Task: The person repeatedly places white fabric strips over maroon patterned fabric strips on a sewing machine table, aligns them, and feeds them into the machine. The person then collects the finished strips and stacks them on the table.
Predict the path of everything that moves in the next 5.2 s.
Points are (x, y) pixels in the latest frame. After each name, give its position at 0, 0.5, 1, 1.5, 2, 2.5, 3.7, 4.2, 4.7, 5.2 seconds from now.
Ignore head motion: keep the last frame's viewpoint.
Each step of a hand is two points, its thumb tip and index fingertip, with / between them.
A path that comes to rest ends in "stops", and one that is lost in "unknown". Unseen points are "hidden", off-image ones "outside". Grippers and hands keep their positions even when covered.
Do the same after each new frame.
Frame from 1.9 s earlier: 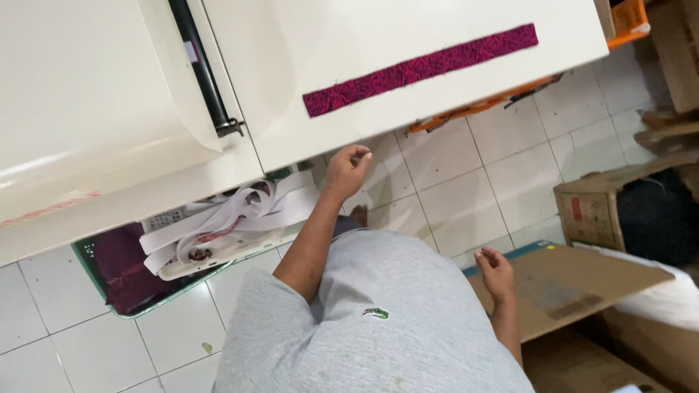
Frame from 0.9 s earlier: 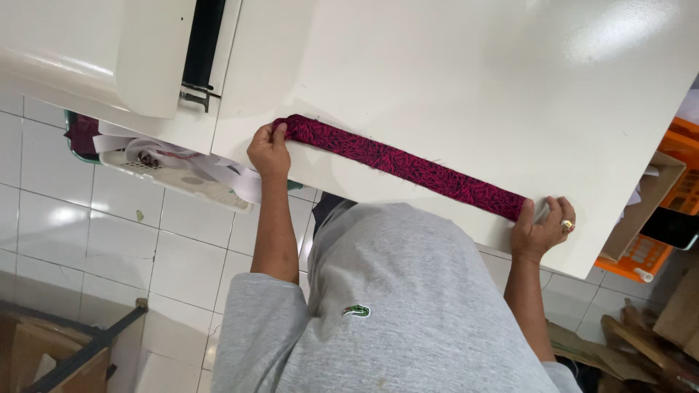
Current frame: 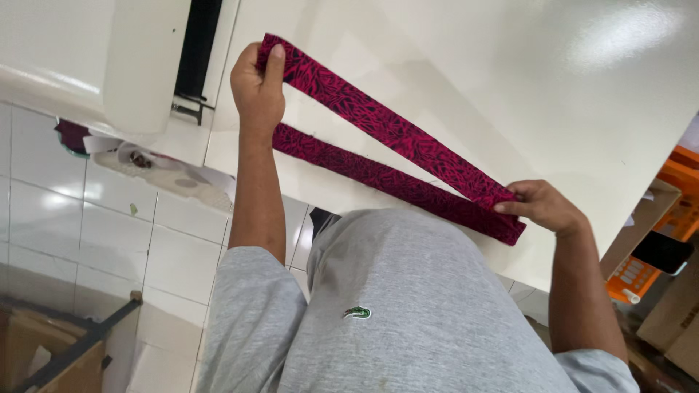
maroon patterned fabric strip: (388, 127) (448, 123) stops
white fabric strip: hidden hidden hidden (214, 201) (206, 198) (110, 232) (473, 129) stops
left hand: (279, 49)/(285, 59) (292, 109)/(265, 101) (236, 212)/(220, 228) (243, 199)/(229, 218) (232, 207)/(231, 211) (139, 233)/(145, 217) (364, 82)/(351, 80) (333, 75)/(334, 77) (340, 78)/(325, 76) (344, 89)/(344, 80)
right hand: (496, 208)/(493, 202) (557, 185)/(575, 183) (544, 182)/(596, 174) (565, 185)/(606, 188) (570, 191)/(604, 187) (507, 174)/(518, 167) (581, 175)/(577, 181) (588, 177)/(584, 182) stops

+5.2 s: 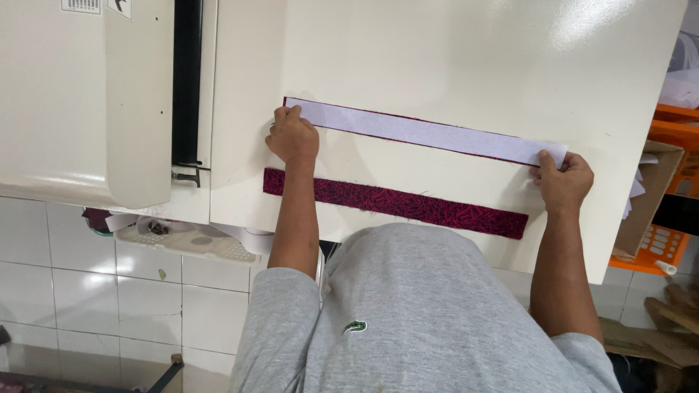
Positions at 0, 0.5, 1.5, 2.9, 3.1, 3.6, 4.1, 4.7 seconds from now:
maroon patterned fabric strip: (421, 132) (421, 132) (371, 125) (252, 98) stops
maroon patterned fabric strip: (394, 203) (394, 203) (394, 203) (394, 203) (398, 213) (394, 200) (394, 197) (401, 143)
white fabric strip: (425, 132) (412, 127) (370, 125) (252, 97) stops
left hand: (301, 119)/(299, 111) (334, 112)/(286, 105) (301, 108)/(265, 99) (255, 130)/(221, 122) (278, 184)/(242, 178) (263, 182)/(251, 181) (256, 181)/(253, 176) (267, 138)/(248, 129)
right hand: (546, 152)/(551, 155) (532, 155)/(546, 153) (562, 186)/(570, 185) (546, 199)/(555, 200) (505, 226)/(530, 208) (497, 223)/(509, 217) (512, 223)/(512, 216) (528, 159)/(549, 146)

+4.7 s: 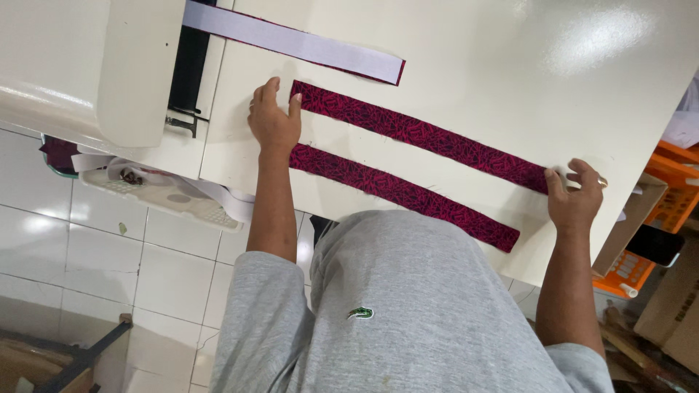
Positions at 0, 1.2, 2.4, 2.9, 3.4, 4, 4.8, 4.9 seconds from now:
maroon patterned fabric strip: (422, 134) (436, 141) stops
white fabric strip: hidden (231, 215) (404, 187) (434, 147) (441, 147) stops
left hand: (294, 95)/(276, 81) (236, 219)/(229, 229) (319, 144)/(335, 142) (317, 103)/(311, 101) (312, 100)/(300, 99) (315, 102)/(295, 98) (346, 115)/(317, 99) (345, 115)/(316, 99)
right hand: (550, 173)/(572, 164) (582, 242)/(590, 254) (495, 228)/(493, 226) (556, 189)/(552, 191) (557, 188)/(559, 191) (559, 188)/(563, 190) (554, 193)/(568, 192) (558, 190)/(571, 189)

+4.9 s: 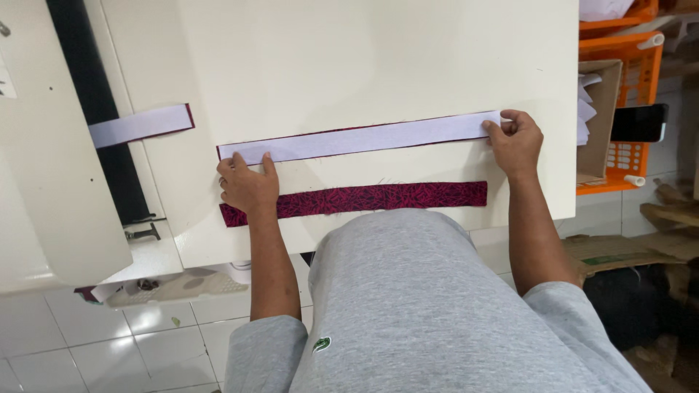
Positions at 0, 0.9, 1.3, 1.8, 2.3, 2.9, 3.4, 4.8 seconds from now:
maroon patterned fabric strip: (359, 134) (359, 134) (359, 134) (319, 138) (243, 144) (223, 148) (208, 150) (145, 156)
white fabric strip: (360, 139) (369, 133) (365, 135) (303, 148) (233, 147) (220, 151) (191, 157) (143, 158)
left hand: (267, 157)/(237, 157) (270, 153)/(236, 152) (271, 153)/(239, 150) (241, 154)/(203, 154) (165, 152)/(130, 166) (141, 150)/(108, 171) (281, 159)/(244, 150) (223, 210)/(222, 213)
right hand: (488, 123)/(502, 115) (489, 120)/(502, 113) (496, 125)/(505, 119) (523, 143)/(525, 140) (528, 142)/(526, 140) (527, 144)/(526, 142) (531, 147)/(532, 145) (468, 183)/(473, 179)

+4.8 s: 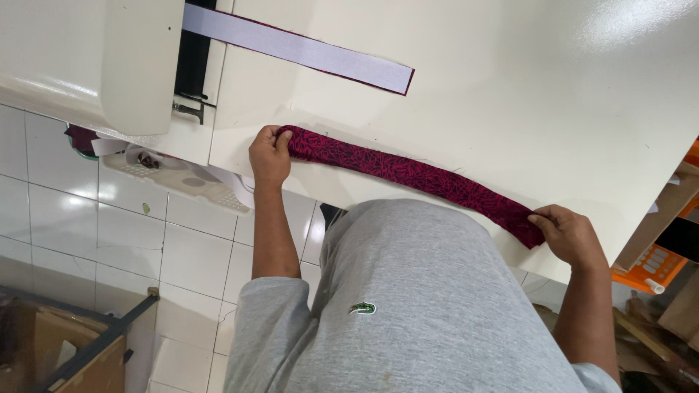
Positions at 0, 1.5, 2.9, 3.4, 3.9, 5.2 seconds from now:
maroon patterned fabric strip: (297, 49) (297, 49) (297, 49) (297, 49) (297, 49) (230, 25)
maroon patterned fabric strip: (413, 175) (439, 126) (442, 132) (451, 107) (451, 107) (465, 115)
maroon patterned fabric strip: hidden (418, 168) (437, 158) (451, 143) (457, 148) (464, 149)
left hand: (288, 131)/(285, 134) (296, 133)/(288, 133) (323, 124)/(319, 128) (330, 106)/(325, 110) (344, 113)/(333, 90) (288, 74)/(262, 54)
right hand: (530, 218)/(534, 216) (529, 217)/(539, 213) (558, 195)/(565, 193) (575, 176)/(582, 175) (532, 174)/(558, 155) (546, 174)/(565, 161)

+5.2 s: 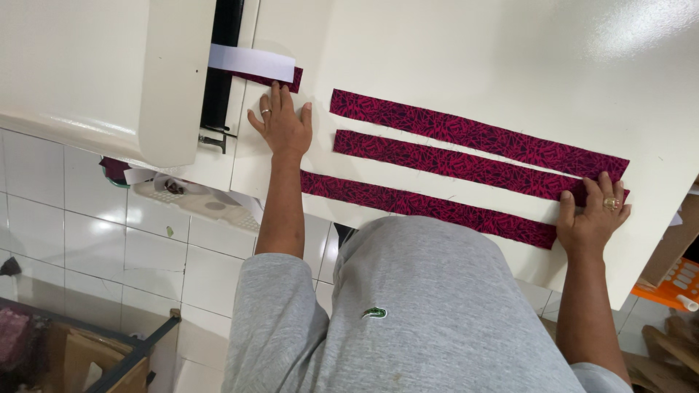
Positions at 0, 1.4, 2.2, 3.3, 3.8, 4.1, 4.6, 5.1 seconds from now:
maroon patterned fabric strip: (257, 72) (235, 60) (215, 57) (261, 61) (261, 61) (261, 61) hidden hidden
maroon patterned fabric strip: (481, 136) (481, 136) (481, 136) (487, 107) (499, 65) stops
maroon patterned fabric strip: (481, 170) (481, 170) (481, 170) (493, 145) (499, 105) stops
maroon patterned fabric strip: (421, 205) (421, 205) (421, 205) (421, 205) (421, 205) (439, 209) (457, 162) (468, 137)
white fabric strip: (252, 62) (231, 59) (214, 58) (259, 60) (259, 60) (259, 60) hidden hidden
left hand: (307, 107)/(283, 89) (249, 85)/(252, 52) (287, 69)/(240, 55) (398, 122)/(371, 77) (369, 195)/(340, 139) (349, 196)/(337, 191) (348, 137)/(338, 127) (356, 105)/(345, 78)
right hand: (566, 194)/(585, 180) (566, 197)/(582, 188) (564, 195)/(580, 188) (560, 166)/(595, 142) (520, 232)/(549, 203) (527, 236)/(539, 234) (576, 188)/(585, 181) (606, 148)/(639, 138)

